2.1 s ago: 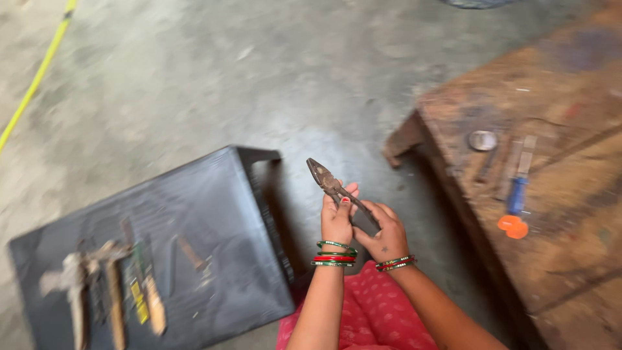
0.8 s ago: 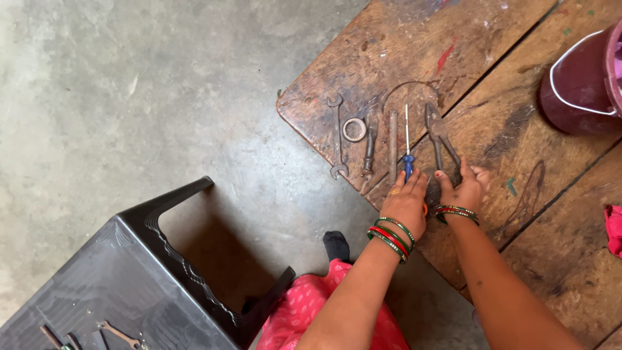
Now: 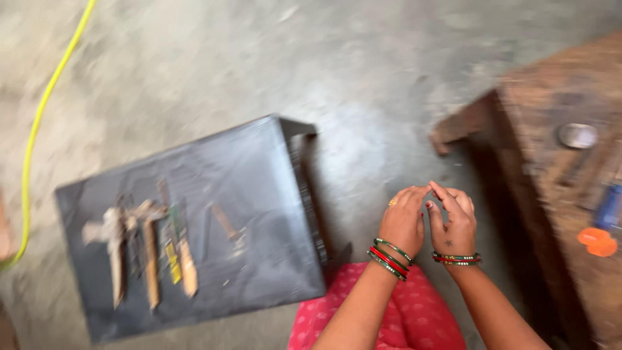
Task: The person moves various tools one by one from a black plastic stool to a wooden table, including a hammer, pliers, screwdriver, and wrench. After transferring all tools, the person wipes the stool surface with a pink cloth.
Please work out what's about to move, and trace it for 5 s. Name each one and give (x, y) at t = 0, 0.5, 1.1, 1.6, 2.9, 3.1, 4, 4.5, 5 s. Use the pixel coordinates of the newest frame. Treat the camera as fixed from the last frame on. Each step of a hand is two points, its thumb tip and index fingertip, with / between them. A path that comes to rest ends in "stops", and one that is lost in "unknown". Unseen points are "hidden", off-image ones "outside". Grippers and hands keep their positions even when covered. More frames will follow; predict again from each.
small rusty brown wrench: (225, 223) (225, 223) (228, 196) (230, 191) (617, 188) (619, 177) (620, 115) hidden hidden
left hand: (417, 213)/(426, 187) (262, 224)/(262, 212) (240, 229)/(235, 213) (249, 221)/(244, 202) (533, 224)/(553, 196) (539, 202)/(542, 153) (527, 179)/(527, 134) (504, 178)/(505, 151) (350, 196)/(344, 177)
right hand: (431, 203)/(432, 183) (275, 213)/(273, 204) (250, 209)/(259, 204) (252, 203)/(256, 199) (584, 211)/(590, 204) (581, 185)/(583, 177) (578, 151)/(578, 135) (513, 172)/(512, 153) (359, 196)/(354, 177)

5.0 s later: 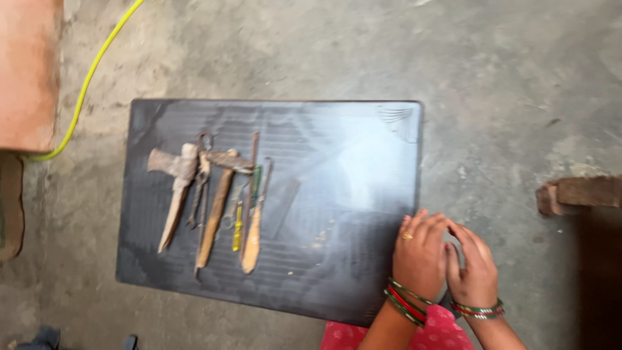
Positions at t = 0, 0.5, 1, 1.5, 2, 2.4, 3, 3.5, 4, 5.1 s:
flat grey file: (286, 208) (309, 192) (360, 199) (424, 207) (507, 218) outside outside outside outside hidden
left hand: (444, 243)/(445, 220) (323, 221)/(306, 197) (306, 216)/(303, 197) (348, 215)/(352, 204) (509, 219)/(518, 202) outside (587, 249)/outside (579, 248)/outside (587, 242)/outside (461, 241)/(480, 210)
right hand: (449, 245)/(454, 224) (324, 209)/(313, 188) (324, 204)/(318, 198) (363, 219)/(362, 204) (513, 230)/(524, 211) outside outside outside outside (476, 233)/(484, 216)

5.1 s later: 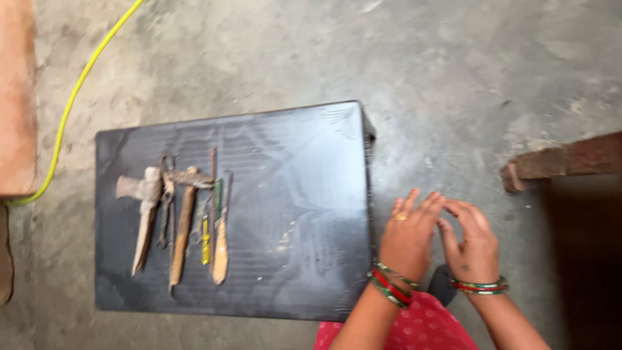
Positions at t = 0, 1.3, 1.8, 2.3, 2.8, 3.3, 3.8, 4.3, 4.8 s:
claw hammer with wooden handle: (185, 224) (196, 207) (210, 208) (228, 191) (301, 191) (457, 212) outside outside outside
left hand: (428, 228)/(440, 197) (218, 218)/(202, 205) (232, 199)/(234, 206) (257, 201)/(255, 195) (320, 213)/(313, 201) (456, 247)/(455, 225) (612, 310)/(610, 270) outside outside
right hand: (442, 219)/(446, 202) (217, 236)/(208, 216) (223, 217)/(226, 215) (249, 224)/(250, 215) (320, 225)/(322, 217) (446, 243)/(442, 236) (593, 304)/(608, 290) outside outside

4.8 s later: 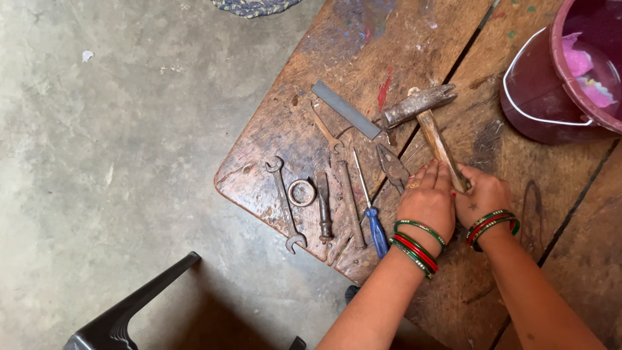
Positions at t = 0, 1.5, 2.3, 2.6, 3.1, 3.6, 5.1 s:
claw hammer with wooden handle: (437, 144) (372, 254) stops
left hand: (451, 191)/(442, 163) (376, 264)/(366, 230) outside outside outside outside outside
right hand: (454, 192)/(457, 164) (403, 230)/(395, 212) outside/(231, 345) outside outside outside outside

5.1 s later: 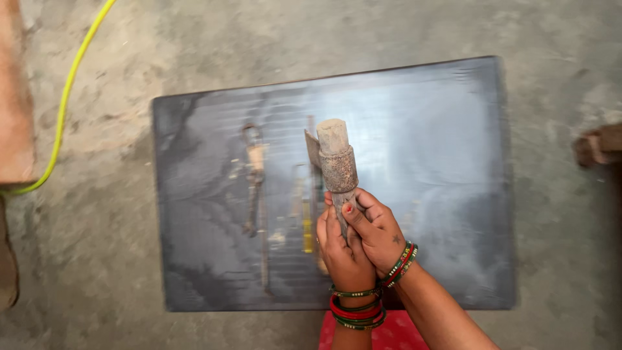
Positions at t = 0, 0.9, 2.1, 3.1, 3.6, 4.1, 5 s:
rusty hatchet with wooden handle: (340, 182) outside outside outside outside stops
left hand: (349, 222)/(334, 202) outside outside outside outside outside (427, 273)/(449, 230)
right hand: (346, 203)/(332, 195) outside outside outside outside outside (552, 243)/(486, 210)

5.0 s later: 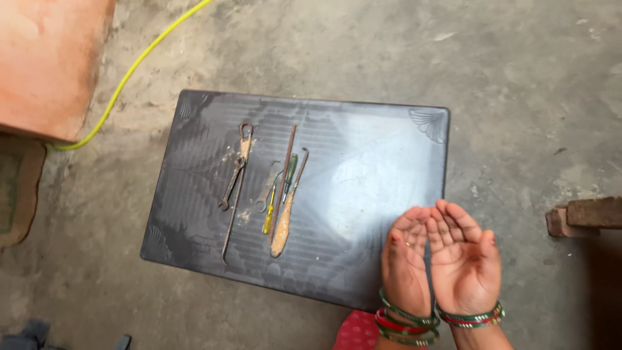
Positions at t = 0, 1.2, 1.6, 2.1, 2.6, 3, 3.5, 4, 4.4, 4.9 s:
dark steel open-end wrench: (232, 184) (212, 173) (218, 173) (294, 177) (499, 236) outside outside outside outside outside
left hand: (392, 233)/(417, 211) (235, 194)/(228, 184) (239, 195)/(236, 188) (301, 199)/(299, 191) (468, 248)/(466, 239) (593, 320)/(601, 311) outside outside outside (556, 314)/(574, 294)
right hand: (493, 234)/(452, 208) (243, 199)/(242, 196) (249, 206)/(248, 197) (307, 214)/(306, 202) (467, 265)/(476, 247) (587, 335)/(606, 328) outside outside outside (564, 311)/(573, 298)

